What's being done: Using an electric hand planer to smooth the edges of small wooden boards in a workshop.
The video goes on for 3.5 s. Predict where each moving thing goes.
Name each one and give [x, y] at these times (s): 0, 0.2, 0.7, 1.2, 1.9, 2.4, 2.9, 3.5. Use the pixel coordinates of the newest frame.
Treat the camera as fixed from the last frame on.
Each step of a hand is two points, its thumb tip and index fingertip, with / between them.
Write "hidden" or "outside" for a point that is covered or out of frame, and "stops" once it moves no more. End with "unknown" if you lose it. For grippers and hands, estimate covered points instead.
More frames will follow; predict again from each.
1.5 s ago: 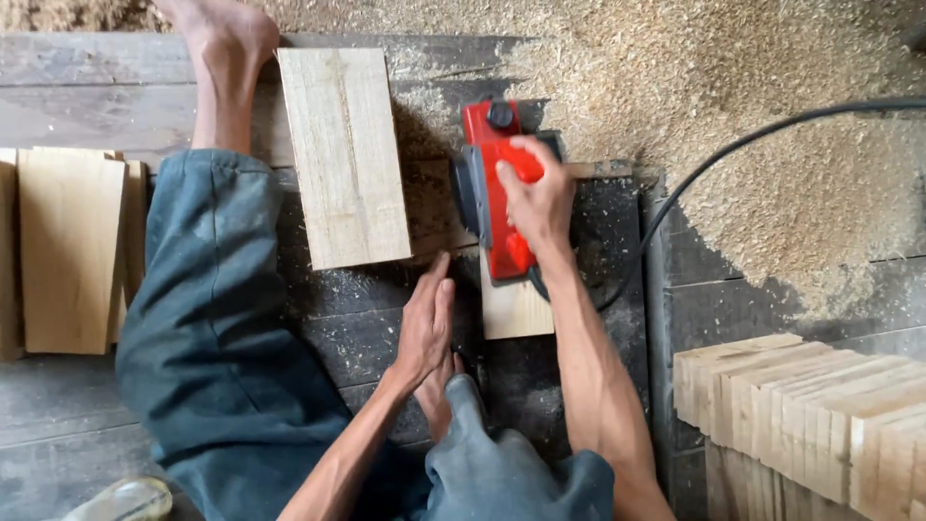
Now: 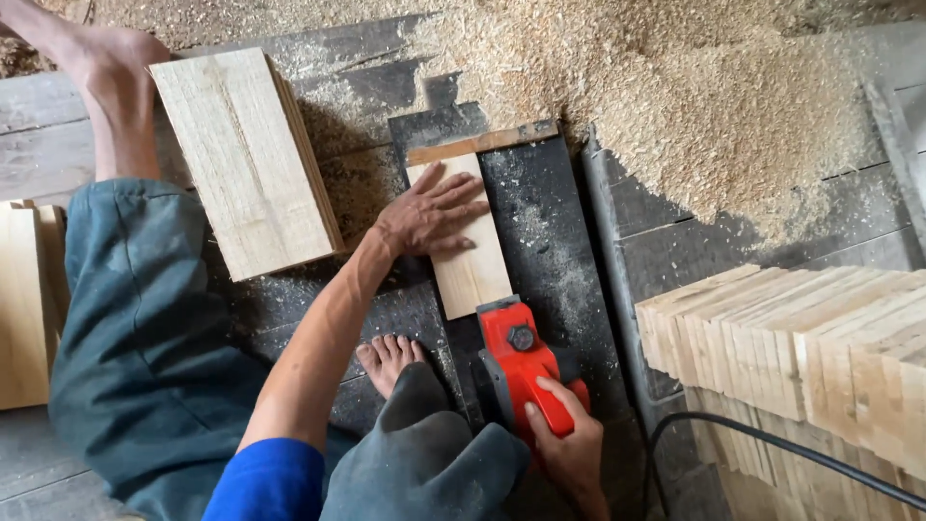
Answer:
red electric hand planer: [531, 381] [525, 357] [490, 241] [475, 184] [478, 328] [415, 150] [539, 384] [568, 443]
small pale wooden board: [460, 236] [458, 233] [441, 235] [443, 241] [459, 230] [451, 252] [454, 237] [462, 237]
left hand: [473, 244]/[494, 202] [469, 229]/[490, 197] [444, 296]/[425, 261] [437, 293]/[421, 260] [448, 207]/[444, 176] [395, 297]/[398, 277] [459, 289]/[429, 289] [81, 13]/outside
right hand: [530, 408]/[540, 380] [524, 384]/[535, 354] [483, 242]/[492, 214] [476, 169]/[486, 140] [468, 338]/[474, 310] [415, 121]/[413, 97] [546, 382]/[560, 351] [572, 454]/[586, 424]

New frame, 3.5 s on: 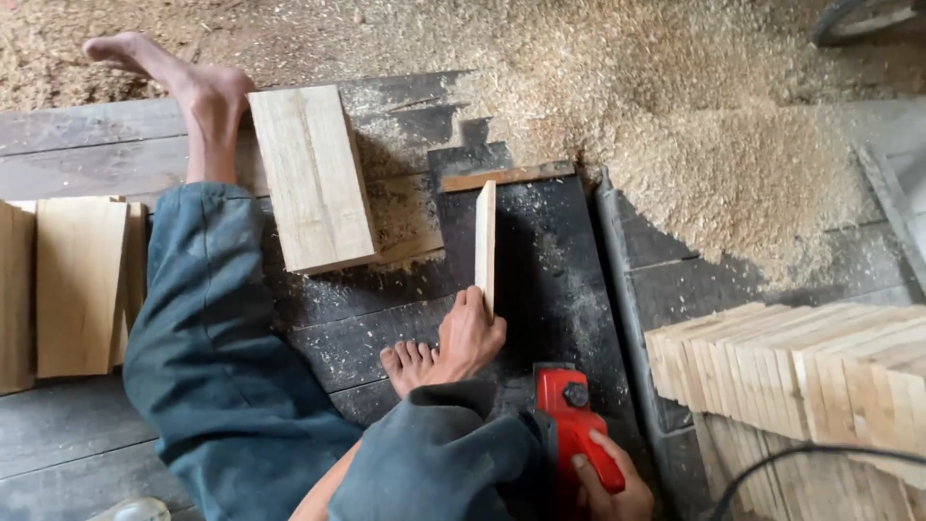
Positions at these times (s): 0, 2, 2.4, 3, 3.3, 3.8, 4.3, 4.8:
red electric hand planer: [576, 447] [560, 433] [547, 405] [523, 299] [506, 214] [507, 281] [492, 322] [464, 180]
small pale wooden board: [485, 249] [484, 263] [482, 253] [474, 247] [471, 264] [465, 243] [480, 242] [481, 271]
left hand: [206, 47]/[103, 53] [238, 52]/[134, 39] [479, 265]/[456, 226] [453, 263]/[447, 236] [456, 262]/[448, 235] [457, 250]/[451, 216] [471, 216]/[472, 191] [418, 294]/[418, 271]
right hand: [580, 456]/[594, 432] [560, 453]/[571, 428] [547, 425]/[556, 399] [513, 307]/[521, 283] [503, 204]/[506, 183] [510, 280]/[521, 256] [485, 331]/[491, 305] [462, 158]/[462, 137]

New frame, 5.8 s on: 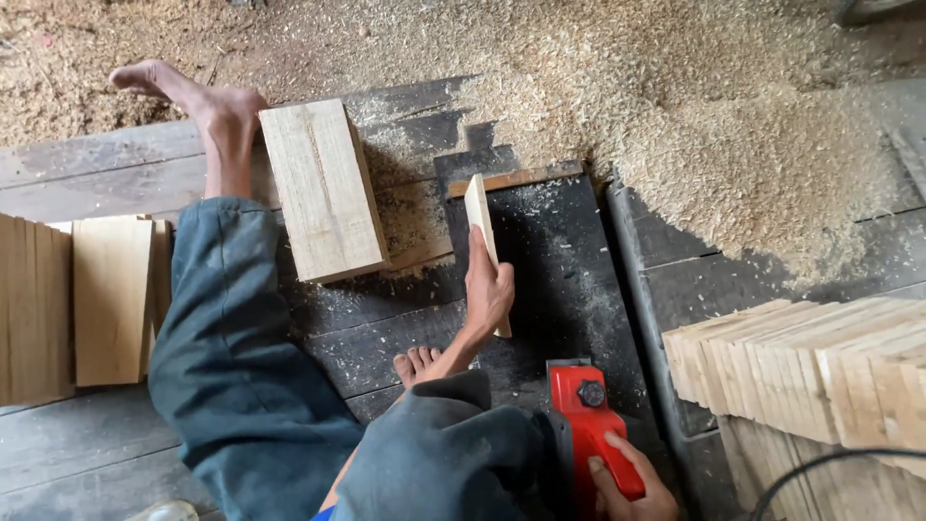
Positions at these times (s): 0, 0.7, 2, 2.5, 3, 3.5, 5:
red electric hand planer: [590, 443] [594, 422] [492, 198] [539, 359] [479, 139] [542, 382] [529, 225]
small pale wooden board: [486, 252] [485, 250] [493, 292] [484, 247] [490, 263] [486, 248] [463, 194]
left hand: [243, 62]/[131, 66] [233, 41]/[136, 66] [505, 335]/[487, 278] [502, 332]/[486, 278] [503, 333]/[485, 279] [498, 337]/[481, 281] [501, 246]/[465, 183]
right hand: [592, 457]/[605, 430] [598, 447]/[610, 413] [498, 189]/[499, 157] [537, 385]/[543, 352] [486, 112]/[486, 86] [549, 410]/[557, 378] [530, 193]/[539, 176]

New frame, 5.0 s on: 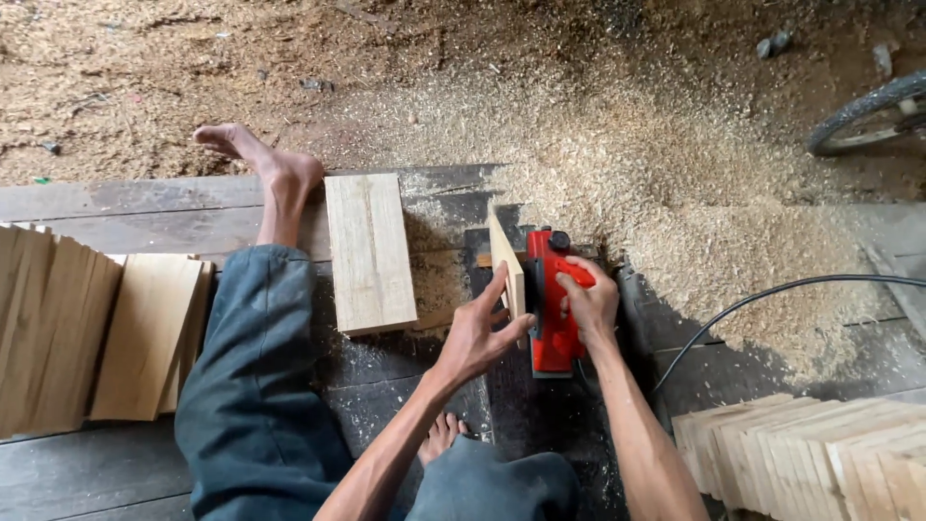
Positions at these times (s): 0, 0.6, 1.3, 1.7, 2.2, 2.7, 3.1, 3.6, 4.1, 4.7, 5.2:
small pale wooden board: [506, 269] [510, 264] [513, 265] [511, 266] [511, 265] [482, 279] [489, 298] [513, 297] [483, 290] [428, 272] [461, 301]
left hand: [538, 319]/[507, 259] [540, 312]/[508, 257] [540, 314]/[507, 262] [540, 309]/[506, 256] [540, 313]/[507, 260] [477, 332]/[470, 299] [468, 352]/[467, 337] [509, 318]/[513, 280] [443, 251]/[457, 249] [448, 258]/[473, 247] [464, 260]/[518, 270]

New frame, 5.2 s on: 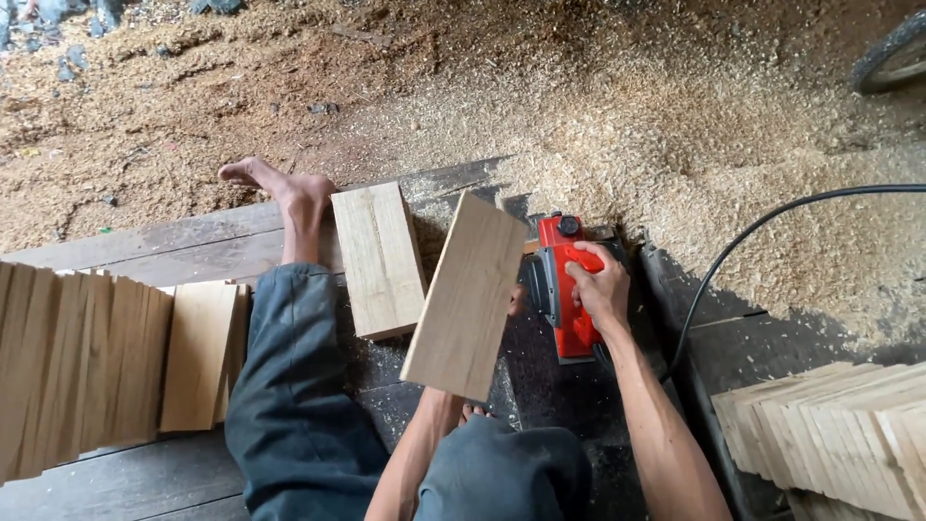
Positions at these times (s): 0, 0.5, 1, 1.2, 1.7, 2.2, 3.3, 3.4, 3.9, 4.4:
red electric hand planer: [569, 287] [569, 284] [568, 288] [568, 289] [569, 291] [620, 425] [560, 370] [554, 344] [526, 243] [550, 431]
small pale wooden board: [466, 297] [480, 289] [389, 181] [395, 178] [445, 200] [522, 354] [512, 307] [508, 306] [513, 323] [514, 314]
left hand: [464, 257]/[519, 260] [440, 242]/[448, 243] [358, 162]/[378, 162] [361, 160]/[381, 159] [389, 180]/[379, 174] [505, 322]/[479, 302] [490, 300]/[480, 276] [489, 299]/[481, 275] [486, 297]/[479, 275] [503, 296]/[514, 269]
right hand: [569, 266]/[574, 247] [567, 266]/[573, 249] [565, 267]/[571, 250] [565, 268]/[570, 250] [566, 268]/[571, 250] [625, 423]/[632, 399] [553, 377]/[555, 356] [545, 349]/[547, 330] [526, 230]/[524, 213] [551, 460]/[555, 432]

